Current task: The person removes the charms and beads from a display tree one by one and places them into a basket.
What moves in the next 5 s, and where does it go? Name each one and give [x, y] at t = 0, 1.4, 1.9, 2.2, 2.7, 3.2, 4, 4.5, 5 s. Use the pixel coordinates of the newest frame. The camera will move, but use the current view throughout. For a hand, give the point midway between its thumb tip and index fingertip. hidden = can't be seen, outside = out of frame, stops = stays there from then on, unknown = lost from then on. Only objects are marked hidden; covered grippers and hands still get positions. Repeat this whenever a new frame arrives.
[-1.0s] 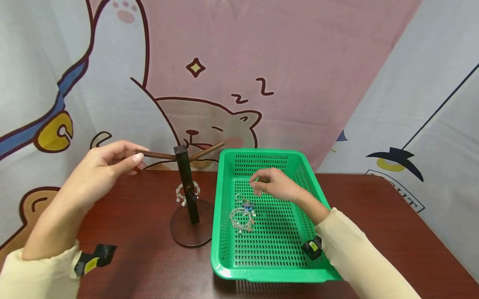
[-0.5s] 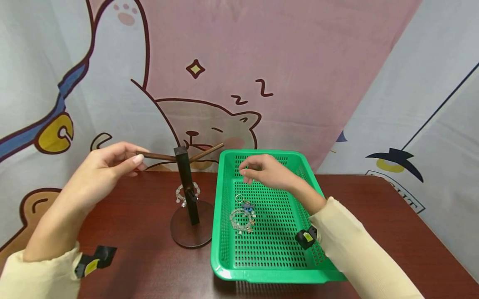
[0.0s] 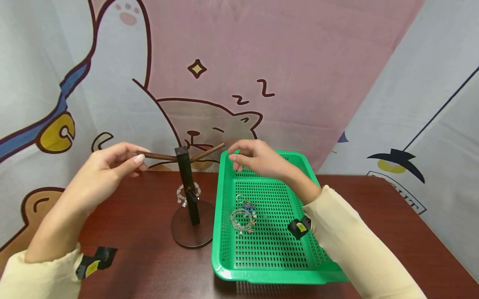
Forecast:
clear bead bracelet with charms: [188, 194] [188, 194] [188, 194] [188, 194] [188, 194] [188, 194] [188, 194] [188, 194] [202, 199]
left hand: [151, 156] [188, 193] [203, 198] [202, 198] [193, 198] [183, 199] [168, 188] stops
right hand: [234, 158] [228, 148] [229, 149] [229, 150] [233, 155] [238, 166] [231, 195] [214, 202] [207, 203]

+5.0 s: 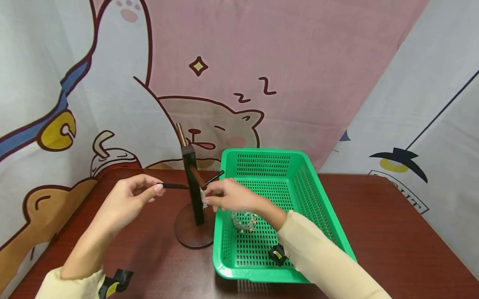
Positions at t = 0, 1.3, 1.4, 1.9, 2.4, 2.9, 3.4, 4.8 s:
clear bead bracelet with charms: [204, 198] [206, 189] [208, 186] [222, 176] [240, 174] [246, 185] [247, 192] [247, 203]
right hand: [208, 202] [213, 190] [216, 188] [231, 178] [249, 176] [255, 186] [256, 192] [286, 166]

